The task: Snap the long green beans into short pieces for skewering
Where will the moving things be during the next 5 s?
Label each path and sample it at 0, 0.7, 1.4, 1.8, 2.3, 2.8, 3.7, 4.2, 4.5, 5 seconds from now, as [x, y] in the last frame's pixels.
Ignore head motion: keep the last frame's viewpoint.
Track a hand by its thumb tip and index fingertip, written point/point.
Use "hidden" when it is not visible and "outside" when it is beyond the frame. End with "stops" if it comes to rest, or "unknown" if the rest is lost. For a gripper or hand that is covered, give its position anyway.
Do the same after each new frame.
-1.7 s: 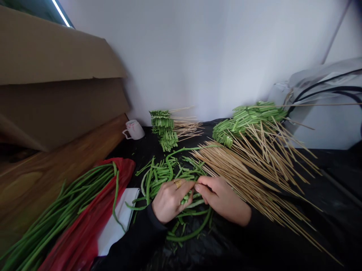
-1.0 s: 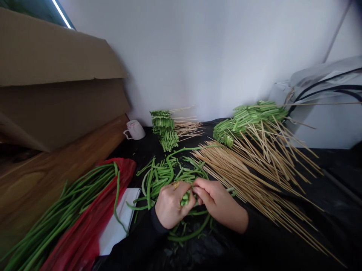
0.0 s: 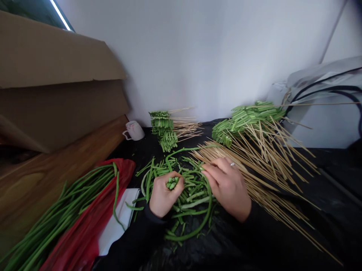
bunch of short green bean pieces: [173, 183] [176, 186] [178, 188] [176, 189] [174, 183] [167, 183] [167, 183] [168, 187] [174, 188] [174, 190]
left hand: [183, 179]/[183, 185] [195, 190]/[191, 192] [194, 193]/[190, 194] [194, 196]/[190, 202] [191, 182]/[190, 188] [174, 167]/[176, 170] [170, 165]/[173, 167] [175, 168]/[176, 170] [182, 172]/[183, 173] [184, 175]/[184, 178]
right hand: [206, 171]/[202, 169] [197, 182]/[192, 184] [194, 191]/[193, 190] [194, 195]/[195, 201] [196, 185]/[193, 192] [195, 184]/[187, 178] [178, 213]/[174, 187] [183, 204]/[182, 202] [187, 200]/[186, 205] [184, 201]/[186, 203]

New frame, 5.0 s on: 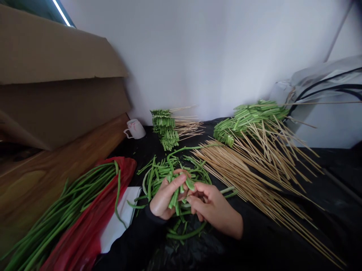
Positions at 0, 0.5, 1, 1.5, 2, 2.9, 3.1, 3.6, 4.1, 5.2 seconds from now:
bunch of short green bean pieces: [176, 188] [162, 179] [176, 195] [178, 192] [173, 190] [169, 179] hidden hidden hidden hidden
long green bean: [186, 148] [186, 148] [186, 148] [186, 148] [186, 148] [186, 148] [186, 148] [186, 148] [186, 148] [205, 163]
left hand: [187, 174]/[187, 176] [164, 161]/[164, 164] [190, 181]/[191, 185] [194, 187]/[192, 186] [186, 180]/[184, 179] [178, 167]/[178, 160] [174, 163]/[184, 164] [167, 162]/[177, 164] [162, 190]/[161, 190] [199, 173]/[200, 168]
right hand: [186, 200]/[189, 201] [194, 185]/[196, 188] [198, 189]/[194, 194] [194, 199]/[193, 208] [209, 173]/[206, 177] [206, 175]/[202, 179] [207, 175]/[202, 179] [209, 175]/[198, 172] [205, 178]/[198, 178] [201, 174]/[195, 179]

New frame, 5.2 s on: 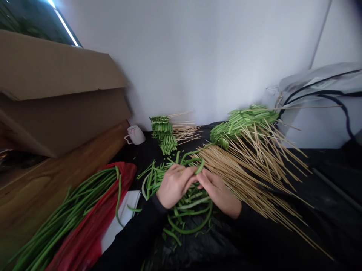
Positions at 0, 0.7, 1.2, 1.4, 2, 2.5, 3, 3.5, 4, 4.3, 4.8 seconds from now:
long green bean: [201, 166] [213, 149] [212, 153] [211, 153] [203, 155] [202, 163] [198, 164] [202, 160] [211, 160] [207, 160] [206, 159]
left hand: [195, 175]/[195, 171] [178, 170]/[179, 171] [194, 180]/[194, 178] [192, 181]/[195, 179] [183, 173]/[183, 180] [197, 187]/[199, 193] [175, 166]/[177, 168] [196, 186]/[196, 178] [192, 178]/[190, 185] [183, 169]/[185, 180] [184, 175]/[185, 186]
right hand: [196, 176]/[191, 181] [218, 153]/[213, 158] [214, 156]/[208, 162] [211, 159]/[205, 164] [205, 163]/[202, 170] [200, 169]/[198, 175] [196, 178]/[196, 179] [196, 179]/[193, 177] [207, 166]/[206, 166] [201, 171]/[199, 170] [202, 172]/[201, 169]

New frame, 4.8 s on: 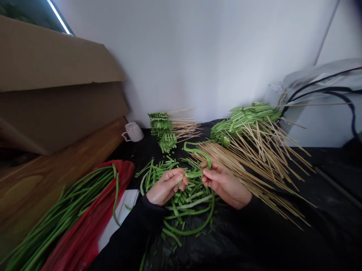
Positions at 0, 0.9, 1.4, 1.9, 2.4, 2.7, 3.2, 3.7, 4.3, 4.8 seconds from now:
long green bean: [207, 158] [204, 162] [186, 163] [188, 163] [190, 163] [189, 161] [190, 162] [186, 162] [200, 181] [192, 161]
left hand: [185, 174]/[185, 185] [180, 164]/[182, 170] [190, 173]/[186, 182] [195, 178]/[188, 179] [194, 178]/[189, 181] [191, 176]/[190, 178] [190, 174]/[186, 179] [182, 177]/[181, 181] [197, 189]/[194, 195] [193, 186]/[195, 189]
right hand: [203, 172]/[202, 168] [201, 173]/[202, 171] [192, 184]/[190, 183] [191, 191]/[192, 196] [194, 188]/[194, 195] [195, 187]/[193, 194] [215, 165]/[212, 166] [219, 163]/[214, 152] [203, 177]/[200, 174] [198, 185]/[198, 184]

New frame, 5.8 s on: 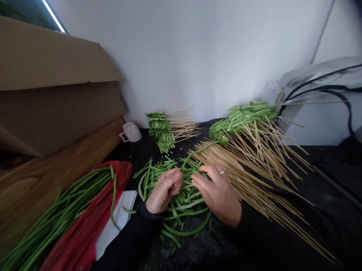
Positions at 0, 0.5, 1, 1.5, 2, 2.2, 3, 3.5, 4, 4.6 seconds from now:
long green bean: [187, 160] [172, 159] [193, 153] [220, 164] [219, 175] [218, 175] [217, 165] [209, 162] [204, 162] [207, 167]
left hand: [183, 172]/[177, 186] [180, 166]/[186, 171] [193, 185]/[198, 177] [196, 192]/[195, 189] [190, 181]/[189, 179] [186, 178]/[184, 178] [195, 188]/[189, 191] [193, 186]/[188, 197] [188, 185]/[186, 197] [198, 189]/[193, 185]
right hand: [195, 182]/[193, 181] [192, 194]/[181, 187] [194, 179]/[194, 184] [198, 175]/[200, 182] [193, 183]/[198, 186] [191, 191]/[198, 198] [197, 188]/[198, 190] [195, 188]/[196, 196] [196, 191]/[192, 200] [197, 190]/[189, 166]

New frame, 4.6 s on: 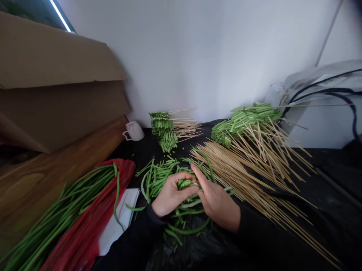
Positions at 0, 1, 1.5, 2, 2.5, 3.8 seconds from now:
long green bean: [210, 166] [209, 161] [207, 162] [206, 163] [210, 168] [221, 155]
left hand: [201, 188]/[196, 184] [198, 188]/[191, 188] [200, 189]/[196, 196] [189, 176]/[190, 190] [195, 180]/[193, 190] [193, 190]/[194, 189]
right hand: [199, 189]/[193, 166] [201, 185]/[197, 184] [202, 186]/[201, 194] [200, 185]/[195, 185] [195, 192]/[190, 182] [199, 184]/[195, 181]

